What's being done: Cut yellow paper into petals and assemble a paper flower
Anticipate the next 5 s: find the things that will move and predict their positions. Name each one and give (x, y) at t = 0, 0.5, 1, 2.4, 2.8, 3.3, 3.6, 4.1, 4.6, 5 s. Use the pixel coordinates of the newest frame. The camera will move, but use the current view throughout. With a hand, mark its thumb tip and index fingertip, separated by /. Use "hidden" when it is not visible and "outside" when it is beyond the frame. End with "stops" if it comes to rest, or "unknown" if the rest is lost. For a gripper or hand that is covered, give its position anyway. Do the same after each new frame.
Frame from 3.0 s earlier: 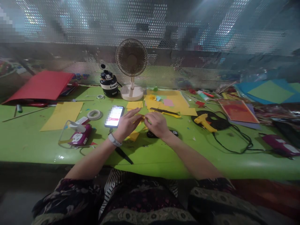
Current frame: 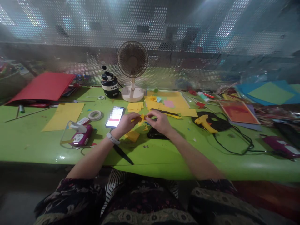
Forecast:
left hand: (141, 119)/(141, 119) (138, 115)/(138, 114) (139, 115)/(139, 115) (138, 119)/(143, 114) (139, 119)/(142, 117) (139, 121)/(143, 119) (141, 120)/(141, 122) (141, 121)/(139, 126) (140, 123)/(143, 119) (146, 129)/(145, 111)
right hand: (146, 118)/(146, 118) (150, 112)/(149, 112) (149, 113)/(149, 113) (147, 119)/(145, 118) (148, 119)/(143, 119) (148, 119)/(144, 119) (146, 120)/(144, 120) (145, 121)/(142, 122) (146, 121)/(142, 123) (138, 126)/(138, 111)

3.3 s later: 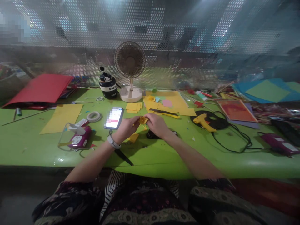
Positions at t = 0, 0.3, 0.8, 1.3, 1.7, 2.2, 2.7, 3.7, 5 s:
left hand: (138, 121)/(142, 119) (139, 121)/(140, 122) (139, 121)/(138, 126) (139, 123)/(141, 119) (145, 129)/(143, 111) (139, 122)/(136, 107) (140, 120)/(141, 111) (138, 119)/(137, 110) (140, 116)/(138, 122)
right hand: (147, 119)/(143, 119) (145, 120)/(142, 120) (144, 121)/(141, 122) (145, 122)/(141, 124) (137, 126)/(136, 111) (141, 120)/(138, 111) (145, 121)/(141, 111) (143, 120)/(139, 112) (146, 118)/(144, 119)

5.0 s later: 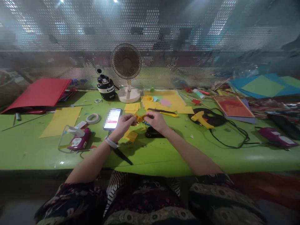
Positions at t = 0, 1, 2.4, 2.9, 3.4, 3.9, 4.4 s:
yellow paper flower: (139, 119) (139, 115) (150, 113) (155, 114) (153, 113) stops
small yellow paper piece: hidden hidden (132, 121) (131, 120) (132, 114) (129, 117) (129, 118)
left hand: (138, 116)/(136, 122) (139, 118)/(138, 119) (128, 117)/(129, 115) (132, 122)/(131, 120) (132, 116)/(129, 114) (129, 118)/(127, 118) (128, 120)/(127, 120)
right hand: (144, 118)/(142, 119) (143, 119)/(140, 118) (154, 116)/(152, 115) (158, 115)/(157, 116) (158, 115)/(156, 114) (157, 115)/(154, 114) (156, 115)/(153, 115)

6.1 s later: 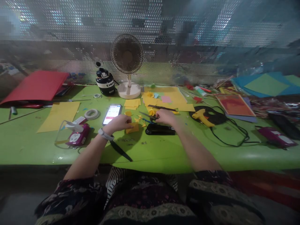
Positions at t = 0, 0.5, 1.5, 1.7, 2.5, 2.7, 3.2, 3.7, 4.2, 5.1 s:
folded yellow paper: (132, 128) (135, 124) (135, 116) (134, 115) (134, 120) (133, 119) (132, 119) (133, 119) (134, 118) (134, 121)
black-handled scissors: (150, 117) (150, 118) (147, 105) (146, 105) (147, 126) (149, 120) (148, 126) (149, 125) (150, 125) (150, 127)
left hand: (133, 126)/(128, 127) (135, 124)/(128, 124) (138, 116)/(133, 115) (137, 115)/(134, 114) (134, 121)/(132, 121) (133, 121)/(132, 120) (133, 121)/(134, 119) (133, 120)/(134, 118) (133, 119)/(134, 119) (136, 123)/(136, 123)
right hand: (156, 121)/(157, 120) (156, 123)/(159, 123) (149, 116)/(147, 114) (146, 115)/(144, 111) (151, 133)/(152, 130) (149, 125)/(150, 124) (146, 133)/(149, 131) (147, 129)/(151, 130) (149, 125)/(152, 132) (146, 132)/(152, 132)

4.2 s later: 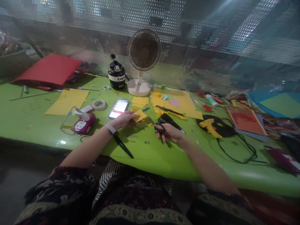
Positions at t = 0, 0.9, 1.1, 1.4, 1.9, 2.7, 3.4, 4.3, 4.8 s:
folded yellow paper: (140, 116) (140, 119) (140, 120) (139, 121) (137, 124) (137, 125) (137, 124) (137, 126) (137, 127)
black-handled scissors: (156, 125) (155, 128) (155, 128) (154, 128) (153, 128) stops
left hand: (139, 116)/(140, 116) (142, 121)/(142, 121) (142, 120)/(142, 121) (142, 120)/(142, 120) (141, 123)/(140, 123) (140, 123)/(141, 124) (140, 124)/(140, 123) (140, 124)/(141, 125) (141, 125)/(141, 127)
right hand: (154, 125)/(156, 133) (151, 132)/(156, 133) (151, 132)/(156, 133) (151, 133)/(156, 133) (152, 134)/(156, 134) (152, 135)/(156, 134) stops

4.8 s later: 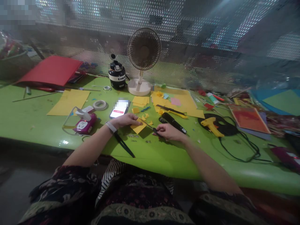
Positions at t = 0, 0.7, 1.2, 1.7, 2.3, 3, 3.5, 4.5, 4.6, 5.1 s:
black-handled scissors: (151, 128) (151, 128) (151, 128) (161, 118) (175, 111) (172, 113) stops
small blue pen-like tool: (145, 109) (145, 109) (145, 109) (145, 109) (145, 109) (145, 109) (144, 110) (157, 116) stops
left hand: (142, 125)/(142, 126) (142, 125)/(141, 127) (141, 126)/(142, 126) (141, 120)/(136, 123) (142, 120)/(142, 119) (143, 119)/(143, 120) (141, 118)/(142, 119) (141, 117)/(142, 117) (141, 117)/(142, 117) (142, 116)/(143, 113)
right hand: (151, 135)/(156, 135) (151, 135)/(156, 135) (151, 135)/(156, 135) (160, 124)/(160, 123) (172, 113)/(174, 112) (173, 114)/(175, 115) (151, 109)/(146, 107) (154, 118)/(153, 118) stops

